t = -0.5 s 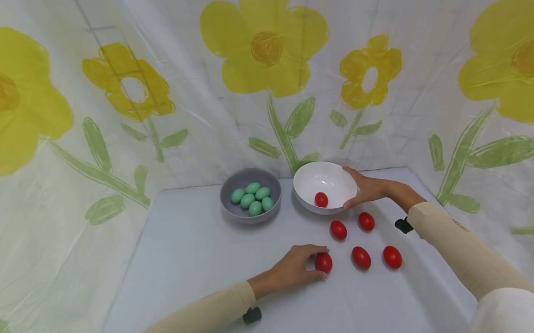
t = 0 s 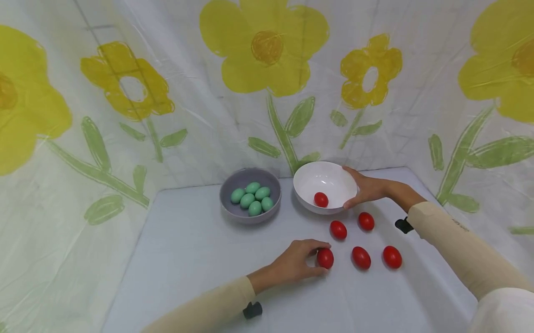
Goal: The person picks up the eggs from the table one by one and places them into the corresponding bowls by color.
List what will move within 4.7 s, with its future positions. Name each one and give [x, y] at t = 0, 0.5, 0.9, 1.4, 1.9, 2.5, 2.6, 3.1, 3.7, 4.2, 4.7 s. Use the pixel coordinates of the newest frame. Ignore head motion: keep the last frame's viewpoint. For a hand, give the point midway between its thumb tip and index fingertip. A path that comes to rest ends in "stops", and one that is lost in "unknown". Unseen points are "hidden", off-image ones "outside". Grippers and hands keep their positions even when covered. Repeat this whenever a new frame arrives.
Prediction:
red egg: [325, 258] [323, 208] [315, 174] [315, 183] [318, 193] [322, 196] [321, 197] [320, 197] stops
left hand: [326, 259] [323, 211] [315, 175] [315, 183] [316, 194] [320, 197] [320, 197] [320, 194] [338, 176] [373, 229] [364, 256]

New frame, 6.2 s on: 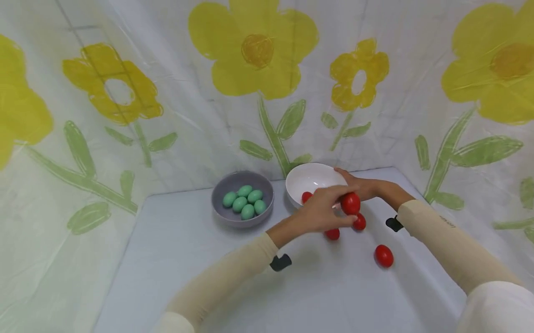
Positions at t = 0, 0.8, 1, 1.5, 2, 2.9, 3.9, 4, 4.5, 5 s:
red egg: [350, 203] [302, 177] [302, 183] [304, 190] [305, 196] stops
left hand: [354, 205] [304, 179] [300, 187] [298, 195] [300, 198] [304, 191] [333, 220] [332, 223] [331, 228] [334, 229]

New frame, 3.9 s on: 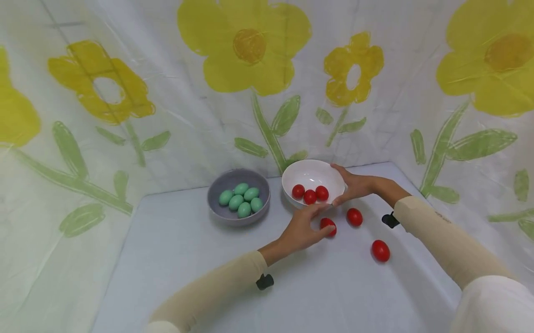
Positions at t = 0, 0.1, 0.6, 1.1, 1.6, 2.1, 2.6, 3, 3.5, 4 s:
red egg: [329, 227] [329, 227] [328, 226] [329, 226] [330, 228] [328, 200] [310, 168] [310, 175] [310, 183] [311, 187]
left hand: [329, 216] [329, 220] [327, 224] [331, 225] [332, 227] [330, 201] [313, 169] [310, 177] [309, 186] [309, 190]

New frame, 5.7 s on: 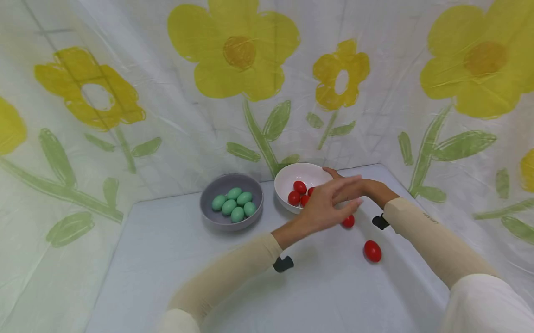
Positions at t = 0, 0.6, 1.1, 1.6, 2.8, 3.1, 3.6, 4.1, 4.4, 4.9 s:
red egg: [372, 251] [372, 251] [373, 251] [375, 253] [293, 176] [291, 184] [291, 191] stops
left hand: [358, 191] [367, 245] [372, 252] [374, 253] [293, 178] [288, 188] [286, 192] [287, 190] [307, 179] [344, 227]

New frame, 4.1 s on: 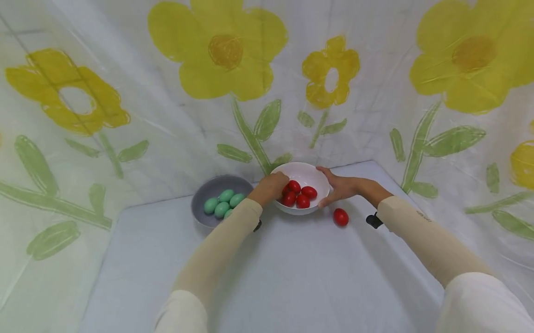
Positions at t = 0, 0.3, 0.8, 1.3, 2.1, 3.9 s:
red egg: [340, 217] [340, 217] [340, 217] [340, 217] [338, 224] [288, 184]
left hand: [280, 191] [299, 179] [338, 226] [339, 216] [336, 224] [287, 181]

